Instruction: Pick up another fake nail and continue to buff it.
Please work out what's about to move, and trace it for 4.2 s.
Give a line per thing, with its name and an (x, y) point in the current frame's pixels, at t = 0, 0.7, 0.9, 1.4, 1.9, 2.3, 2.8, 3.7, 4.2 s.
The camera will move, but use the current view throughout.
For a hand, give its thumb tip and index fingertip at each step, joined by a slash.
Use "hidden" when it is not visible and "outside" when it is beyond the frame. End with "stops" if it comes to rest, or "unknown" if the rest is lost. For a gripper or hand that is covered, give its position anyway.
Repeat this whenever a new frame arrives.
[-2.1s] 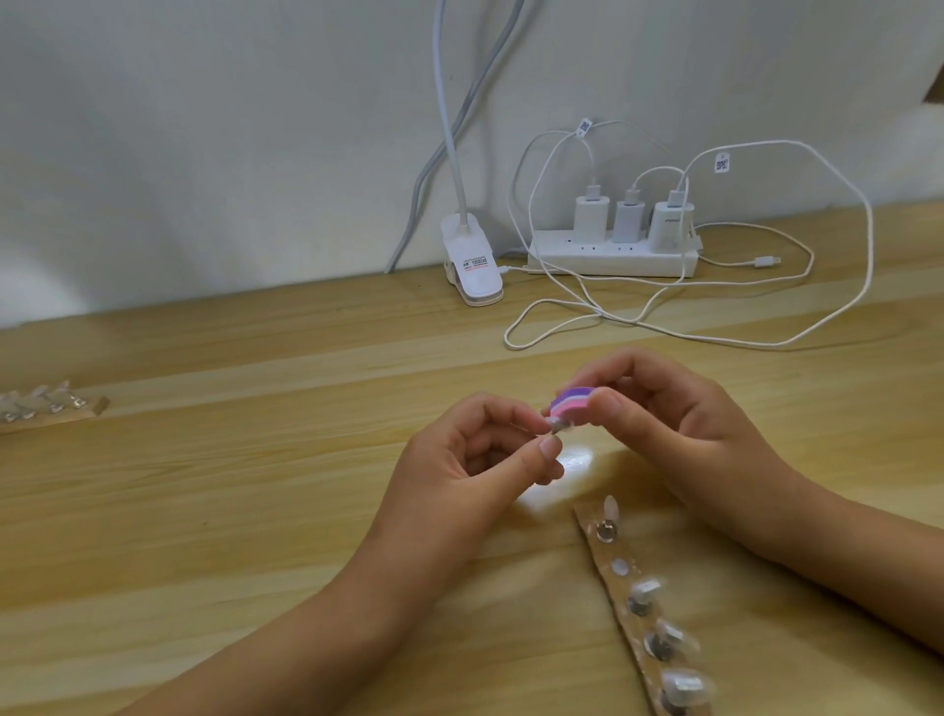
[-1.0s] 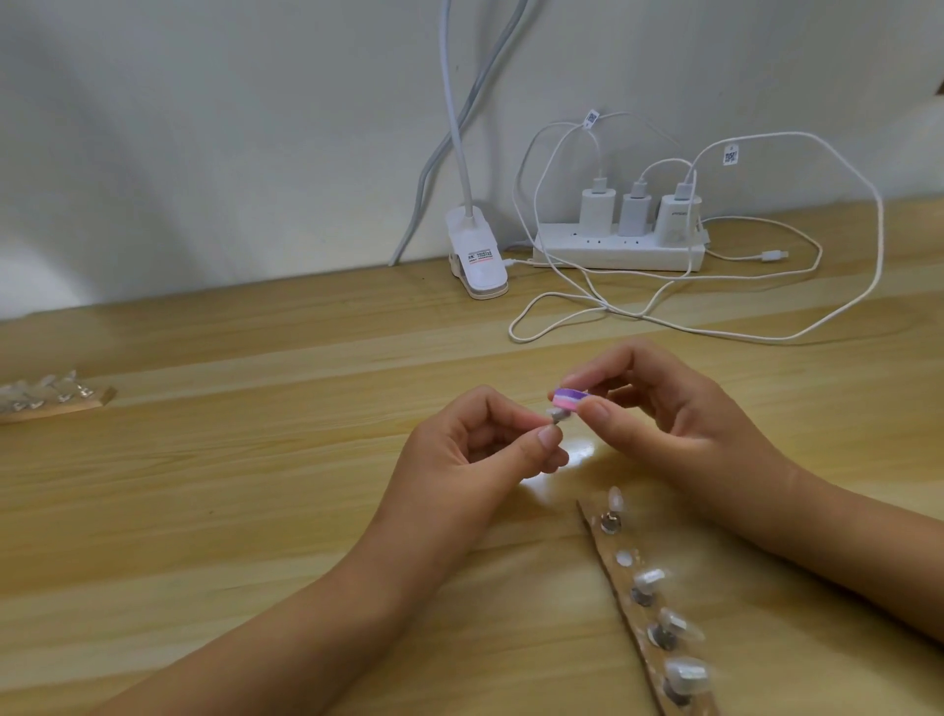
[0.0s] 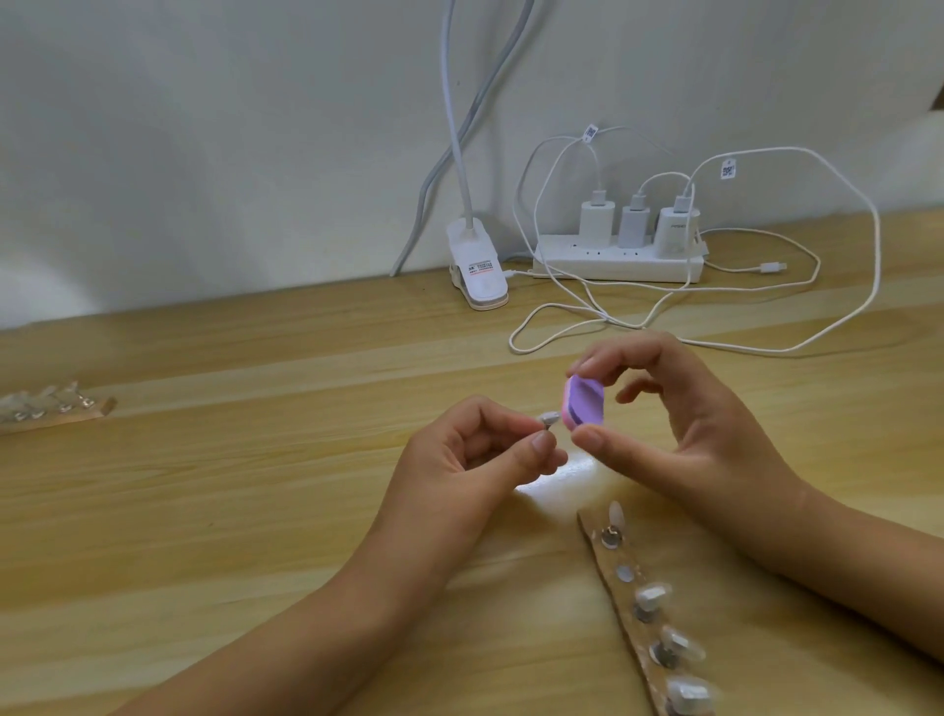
pink and purple nail buffer: (583, 403) (594, 388) (586, 396) (573, 414) (576, 434) (583, 390) (628, 340) (683, 313) (618, 337)
clear fake nail on metal stand: (547, 422) (547, 415) (552, 423) (561, 433) (568, 450) (573, 464) (668, 499) (687, 471) (554, 413)
left hand: (551, 445)/(543, 439) (541, 428)/(559, 415) (554, 436)/(560, 427) (569, 457)/(558, 453) (573, 456)/(559, 454) (565, 456)/(555, 456) (566, 462)/(590, 446) (683, 476)/(680, 456) (556, 437)/(555, 425)
right hand: (576, 437)/(580, 377) (613, 373)/(585, 369) (601, 393)/(582, 388) (577, 414)/(565, 404) (571, 448)/(572, 414) (580, 398)/(581, 388) (643, 309)/(620, 333) (709, 281)/(665, 304) (625, 333)/(606, 316)

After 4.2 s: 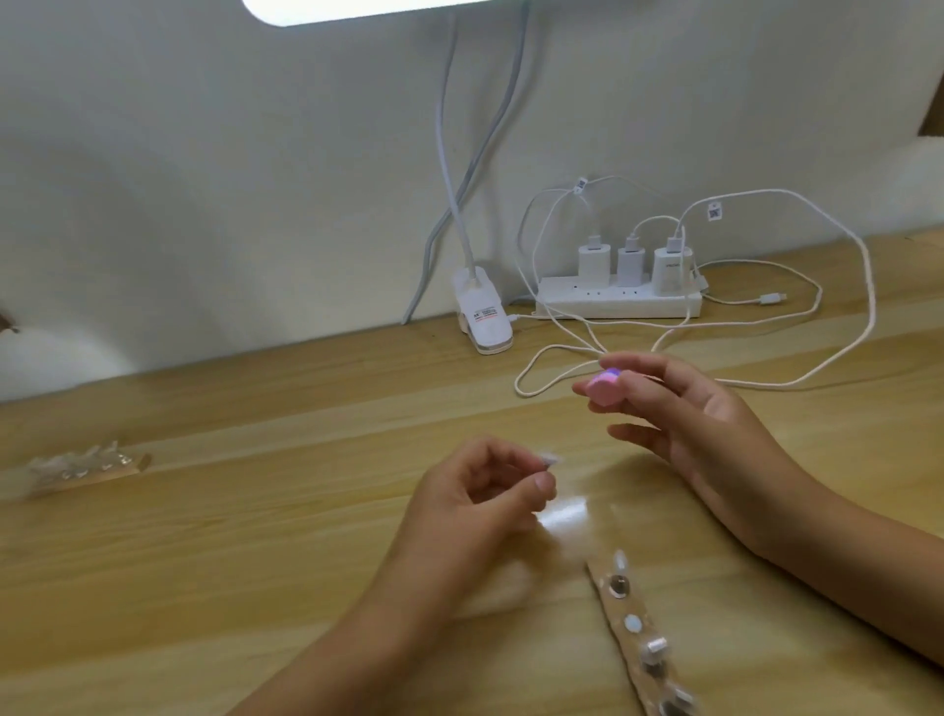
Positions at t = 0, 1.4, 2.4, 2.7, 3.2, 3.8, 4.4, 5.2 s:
pink and purple nail buffer: (605, 387) (554, 475) (551, 478) (555, 475) (560, 474) (551, 473) (567, 480) (565, 476)
clear fake nail on metal stand: (547, 464) (551, 491) (553, 495) (552, 493) (549, 494) (541, 489) stops
left hand: (553, 485)/(549, 475) (554, 510)/(551, 511) (557, 513)/(549, 519) (554, 509)/(548, 512) (551, 511)/(543, 514) (548, 504)/(539, 507) (548, 503)/(535, 508) (544, 501)/(531, 509)
right hand: (608, 385)/(595, 365) (556, 477)/(565, 472) (551, 483)/(549, 478) (552, 481)/(546, 468) (555, 474)/(548, 468) (559, 489)/(544, 465) stops

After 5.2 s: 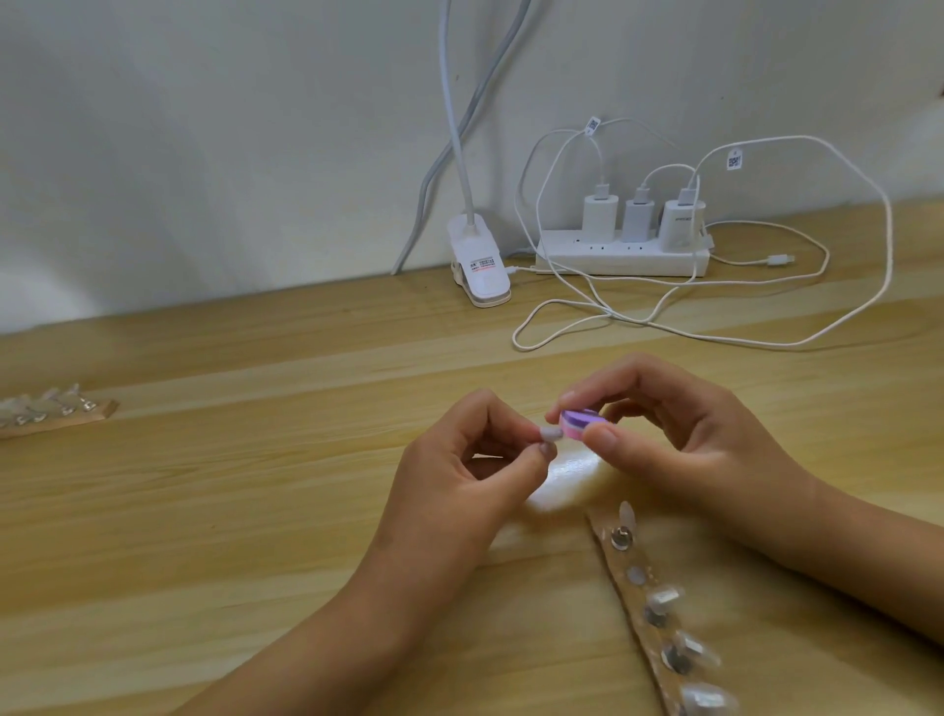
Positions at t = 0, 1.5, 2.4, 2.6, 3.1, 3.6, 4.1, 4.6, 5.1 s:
pink and purple nail buffer: (581, 424) (591, 394) (583, 406) (568, 421) (579, 406) (600, 361) (636, 328) (635, 330) (629, 335)
clear fake nail on metal stand: (549, 435) (544, 417) (548, 418) (550, 422) (556, 431) (548, 424) (643, 566) (637, 546) (637, 546)
clear fake nail on metal stand: (659, 605) (659, 605) (659, 605) (659, 605) (659, 605) (659, 605) (659, 605) (659, 605) (651, 567)
left hand: (555, 451)/(542, 457) (546, 438)/(559, 428) (554, 442)/(549, 439) (556, 442)/(551, 446) (564, 450)/(557, 459) (568, 447)/(563, 424) (657, 573)/(641, 564) (649, 592)/(657, 579) (682, 589)/(647, 583)
right hand: (576, 430)/(564, 410) (611, 397)/(577, 379) (586, 443)/(588, 393) (569, 453)/(560, 393) (580, 438)/(569, 381) (612, 354)/(591, 341) (656, 297)/(611, 330) (654, 300)/(613, 330) (666, 316)/(591, 324)

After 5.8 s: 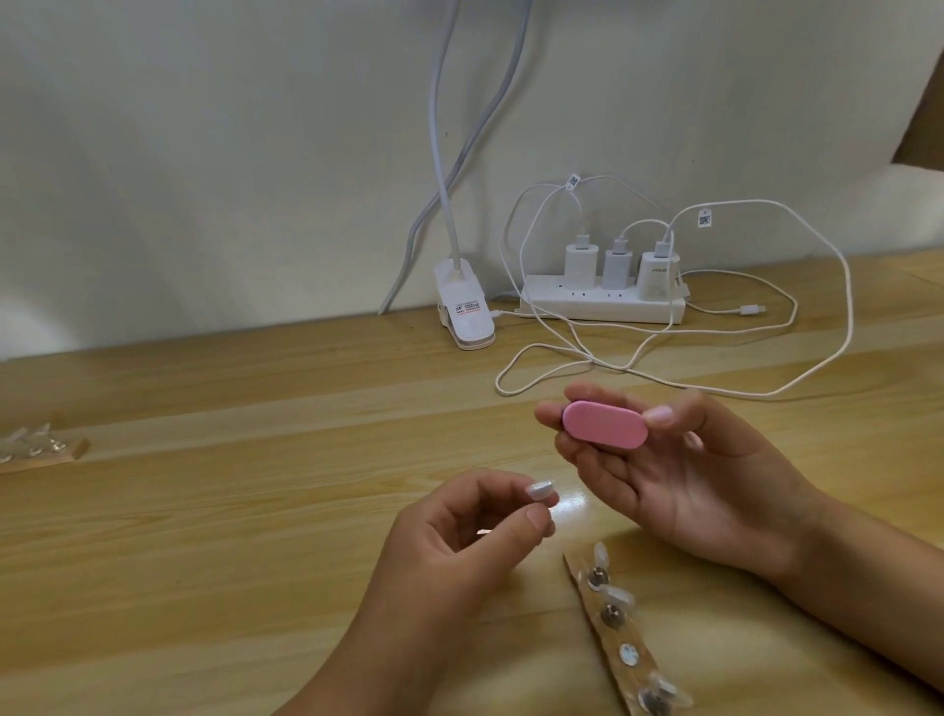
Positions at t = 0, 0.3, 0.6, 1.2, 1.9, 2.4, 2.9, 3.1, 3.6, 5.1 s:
pink and purple nail buffer: (603, 425) (571, 441) (557, 477) (555, 508) (557, 474) (551, 478) (558, 478) (554, 473) (562, 480) (567, 471)
left hand: (551, 528)/(556, 494) (563, 522)/(566, 508) (568, 506)/(568, 518) (562, 516)/(570, 532) (550, 508)/(557, 519) (557, 516)/(564, 530) (556, 519)/(561, 527) (552, 516)/(557, 525) (549, 513)/(558, 522) (555, 505)/(541, 498)
right hand: (619, 414)/(545, 386) (590, 452)/(570, 414) (556, 502)/(543, 449) (553, 529)/(536, 473) (559, 508)/(533, 452) (551, 488)/(530, 465) (549, 497)/(535, 466) (557, 490)/(534, 461) (566, 500)/(538, 458) (572, 464)/(566, 468)

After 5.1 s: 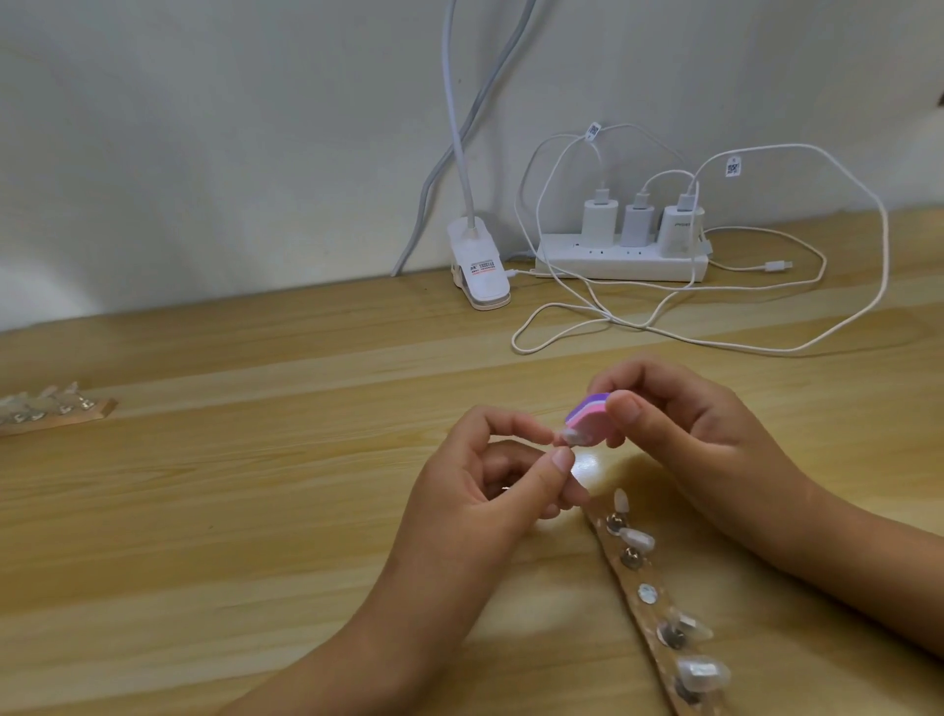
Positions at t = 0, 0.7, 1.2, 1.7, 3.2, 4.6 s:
clear fake nail on metal stand: (572, 438) (583, 450) (584, 454) (587, 451) (585, 449) (575, 441)
left hand: (576, 450)/(562, 445) (588, 470)/(567, 475) (587, 471)/(567, 476) (585, 469)/(565, 476) (582, 469)/(561, 478) (574, 462)/(555, 470)
right hand: (594, 410)/(587, 416) (606, 401)/(582, 423) (605, 397)/(578, 428) (588, 399)/(561, 436) (584, 402)/(555, 434) (589, 409)/(540, 403)

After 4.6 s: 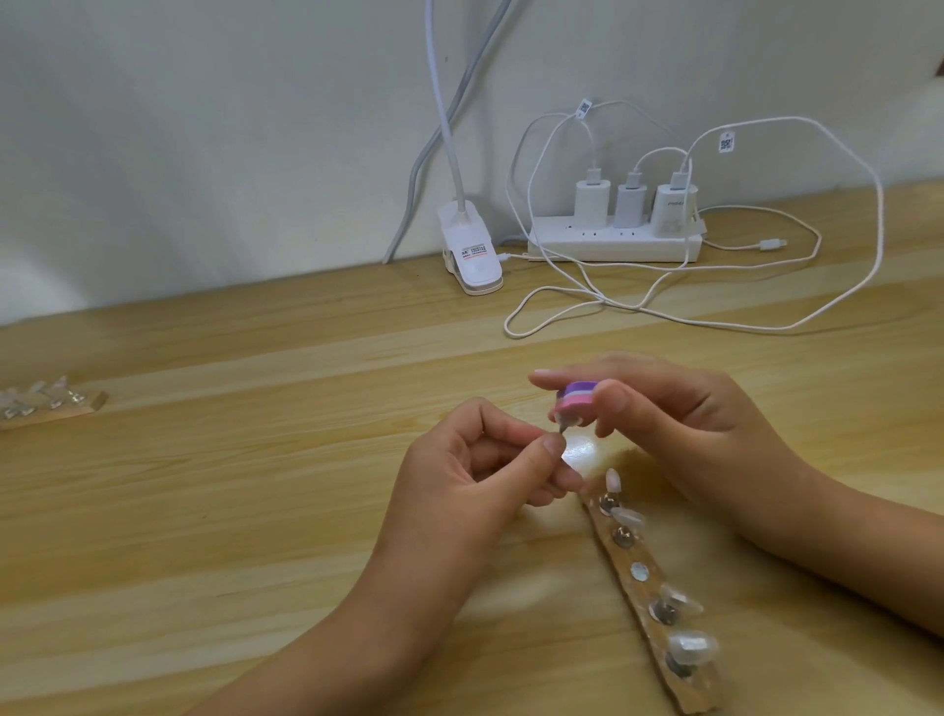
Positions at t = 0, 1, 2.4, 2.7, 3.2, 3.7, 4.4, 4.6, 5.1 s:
pink and purple nail buffer: (577, 402) (586, 354) (580, 392) (584, 395) (571, 395) (562, 406) (567, 406) (570, 405) (584, 400)
clear fake nail on metal stand: (566, 422) (549, 408) (569, 419) (569, 425) (567, 424) (569, 421) (566, 423) (574, 424) (582, 437)
left hand: (565, 443)/(547, 451) (553, 421)/(561, 405) (573, 447)/(573, 431) (574, 447)/(571, 438) (575, 450)/(568, 442) (576, 448)/(566, 440) (599, 448)/(573, 442) (583, 452)/(575, 448) (584, 459)/(581, 457)
right hand: (579, 389)/(531, 385) (601, 375)/(568, 336) (602, 379)/(579, 385) (588, 378)/(583, 395) (576, 382)/(564, 390) (572, 387)/(562, 410) (577, 399)/(549, 394) (571, 399)/(552, 398) (597, 383)/(559, 390)

